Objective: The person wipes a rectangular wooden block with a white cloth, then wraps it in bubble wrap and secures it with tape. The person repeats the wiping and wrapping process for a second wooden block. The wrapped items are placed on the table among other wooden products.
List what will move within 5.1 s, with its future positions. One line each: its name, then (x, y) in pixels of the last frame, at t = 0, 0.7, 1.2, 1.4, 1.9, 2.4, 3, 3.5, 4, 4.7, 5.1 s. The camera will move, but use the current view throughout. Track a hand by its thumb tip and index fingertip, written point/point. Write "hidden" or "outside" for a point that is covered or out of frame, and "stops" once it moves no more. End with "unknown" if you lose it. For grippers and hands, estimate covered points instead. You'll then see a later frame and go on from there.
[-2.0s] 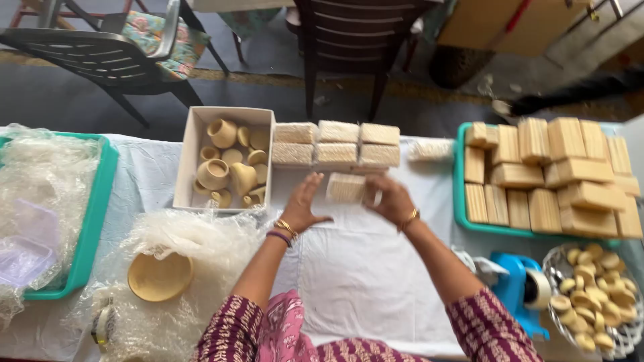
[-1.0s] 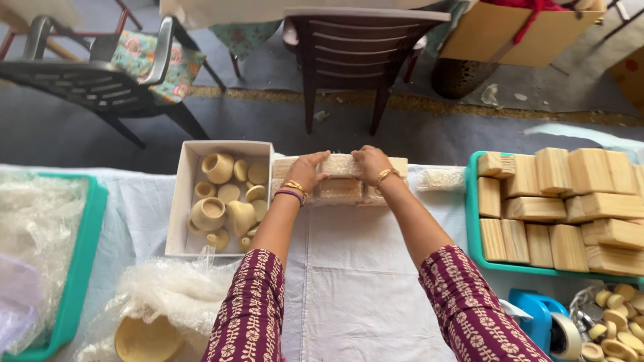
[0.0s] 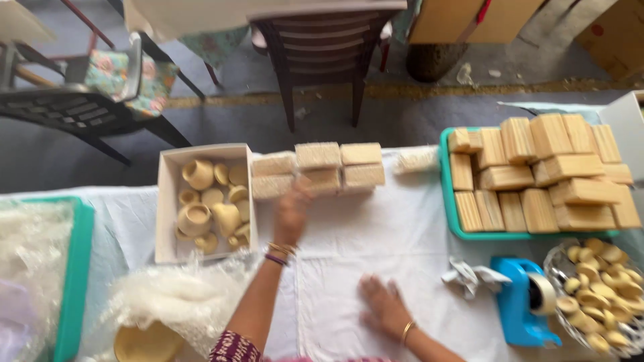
wooden block box with swivel lid: (506, 177) (506, 177) (501, 181) (492, 179) (373, 294) (386, 277) (364, 275) (381, 274) (380, 278) (390, 274) (389, 275)
white wiping cloth: (471, 278) (471, 278) (471, 278) (471, 278) (471, 278) (457, 285) (368, 284) (367, 285) (389, 279) (379, 291) (378, 291)
left hand: (308, 195)/(308, 185) outside/(367, 360) (389, 348)/(388, 333) outside/(377, 352) (370, 324)/(356, 295) (382, 296)/(375, 270) (373, 295)/(362, 273) (365, 288)/(364, 270) (377, 297)/(370, 273) (377, 289)/(376, 270) (377, 290)/(376, 272)
right hand: (362, 315)/(361, 285) (422, 352)/(418, 322) (501, 182)/(487, 166) (496, 191)/(477, 171) (379, 311)/(369, 283) (462, 289)/(455, 271) (375, 276)/(373, 271) (370, 293)/(363, 288) (386, 284)/(382, 276) (381, 297)/(377, 285) (380, 298)/(375, 285)

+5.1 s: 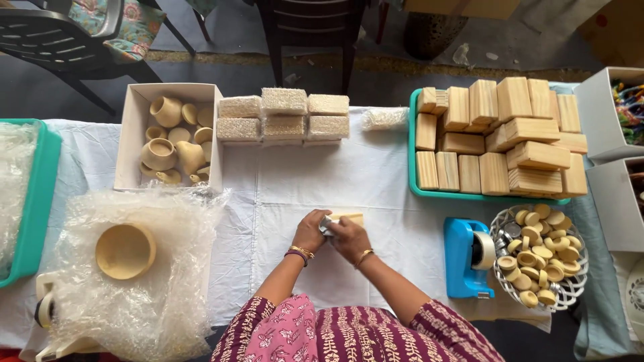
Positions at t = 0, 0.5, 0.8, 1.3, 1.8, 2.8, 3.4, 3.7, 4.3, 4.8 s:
wooden block box with swivel lid: (344, 219) (356, 225) (350, 210) (354, 211) (345, 199) (350, 207) (350, 206) (346, 203) (341, 216) (348, 217)
white wiping cloth: (328, 226) (377, 226) (347, 236) (368, 199) (347, 237) (358, 228) (348, 235) (342, 239) (347, 239) (350, 233)
left hand: (329, 229)/(330, 212) (359, 241)/(344, 222) (334, 201)/(345, 198) (339, 198)/(348, 189) (331, 190)/(344, 187) (354, 214)/(361, 215) (337, 206)/(353, 197) (332, 201)/(342, 185) (331, 211)/(335, 204) (329, 211)/(350, 210)
right hand: (332, 236)/(328, 223) (375, 227)/(379, 220) (357, 246)/(353, 232) (372, 205)/(370, 194) (355, 234)/(355, 222) (364, 219)/(357, 208) (358, 230)/(352, 221) (360, 227)/(352, 224) (366, 231)/(358, 220) (362, 229)/(352, 215)

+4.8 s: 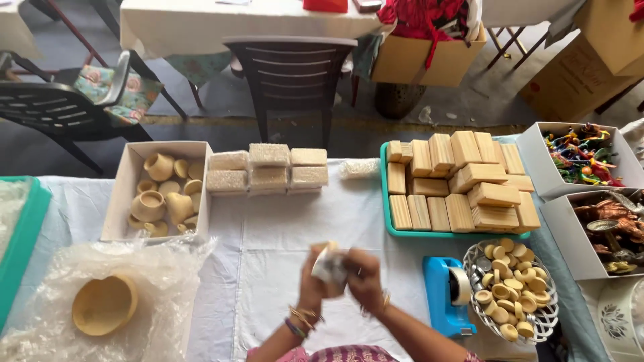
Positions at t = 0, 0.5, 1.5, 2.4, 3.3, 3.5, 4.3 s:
wooden block box with swivel lid: (330, 256) (342, 278) (323, 245) (344, 265) (337, 273) (334, 254) (323, 243)
white wiping cloth: (330, 266) (335, 246) (318, 260) (345, 215) (337, 252) (337, 274) (328, 263)
left hand: (312, 251)/(331, 250) (321, 253)/(342, 252) (305, 233)/(323, 228) (332, 243)/(344, 235) (321, 239)/(336, 242) (316, 242)/(330, 241) (298, 230)/(321, 224)
right hand: (342, 265)/(332, 252) (344, 252)/(336, 241) (337, 260)/(328, 248) (354, 215)/(354, 208) (345, 261)/(338, 254) (358, 268)/(346, 257) (338, 266)/(333, 258)

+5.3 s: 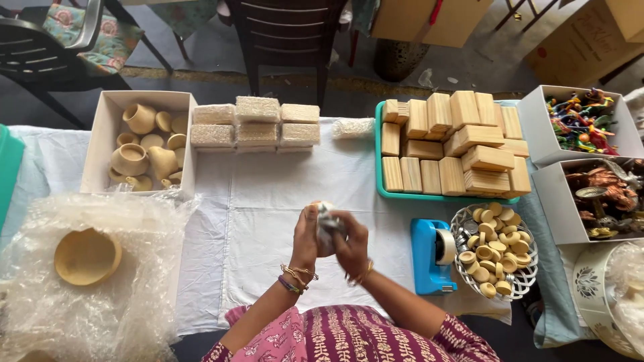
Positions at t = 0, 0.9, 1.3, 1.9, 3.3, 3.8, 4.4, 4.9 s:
wooden block box with swivel lid: (322, 229) (329, 238) (335, 251) (315, 223) (310, 242) (323, 232) (294, 227) (272, 249)
white wiping cloth: (328, 225) (329, 204) (333, 214) (309, 245) (313, 230) (335, 250) (284, 257) (282, 275)
left hand: (308, 209)/(323, 204) (309, 213)/(324, 210) (326, 223)/(344, 225) (295, 213)/(320, 218) (296, 218)/(318, 221) (322, 240)/(314, 216) (278, 226)/(295, 227) (269, 260)/(267, 226)
right hand: (334, 226)/(331, 216) (342, 203)/(334, 198) (341, 217)/(338, 206) (321, 239)/(325, 242) (326, 238)/(315, 232) (333, 232)/(327, 226) (297, 273)/(286, 262) (277, 260)/(279, 246)

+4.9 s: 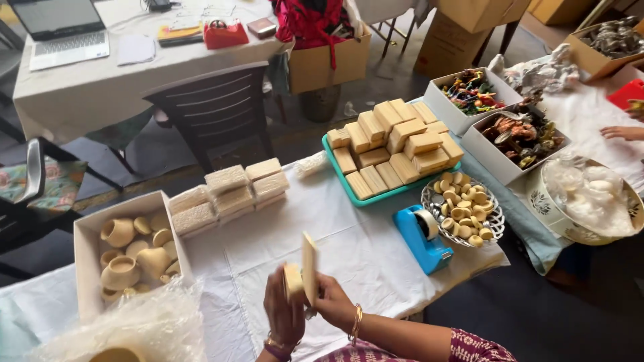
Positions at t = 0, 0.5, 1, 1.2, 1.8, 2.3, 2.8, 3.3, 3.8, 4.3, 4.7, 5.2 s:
wooden block box with swivel lid: (296, 282) (300, 265) (313, 280) (307, 275) (317, 295) (307, 289) (307, 263) (305, 268) (303, 270) (304, 271) (300, 273) (298, 274)
white wiping cloth: (309, 311) (318, 283) (319, 268) (339, 243) (341, 217) (386, 229) (389, 244) stops
small round wooden cup: hidden hidden hidden hidden hidden hidden hidden hidden (452, 219) (451, 206) (292, 277) (291, 276)
left hand: (297, 291)/(283, 264) (295, 259)/(300, 257) (299, 260)/(317, 264) (290, 260)/(309, 263) (308, 275)/(319, 272) (307, 281)/(307, 280) (307, 277)/(299, 252) (302, 284)/(296, 261) (305, 285)/(291, 258) (294, 289)/(280, 268) stops
right hand: (300, 297)/(296, 284) (320, 288)/(315, 280) (329, 260)/(316, 259) (341, 244)/(338, 240) (345, 219)/(340, 212) (382, 233)/(379, 215) (331, 263)/(325, 238) (335, 263)/(318, 236) (445, 219)/(454, 215) (451, 209)/(455, 212) (297, 275)/(299, 272) (294, 272)/(292, 269)

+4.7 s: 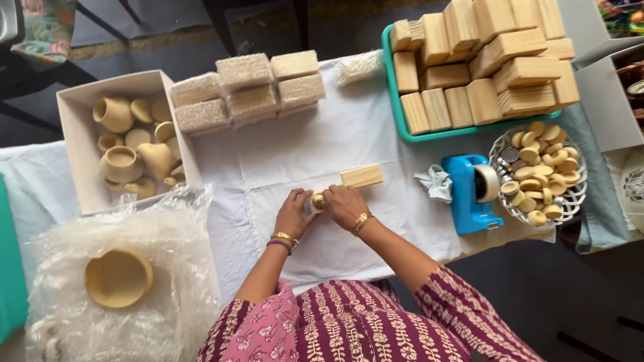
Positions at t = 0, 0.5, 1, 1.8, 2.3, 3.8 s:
small round wooden cup: hidden hidden hidden (513, 197) (335, 198) hidden
right hand: (324, 202)/(328, 199) (323, 199)/(320, 195) (454, 183)/(460, 173) (476, 201)/(500, 196) (338, 208)/(337, 191) (336, 214)/(318, 192)

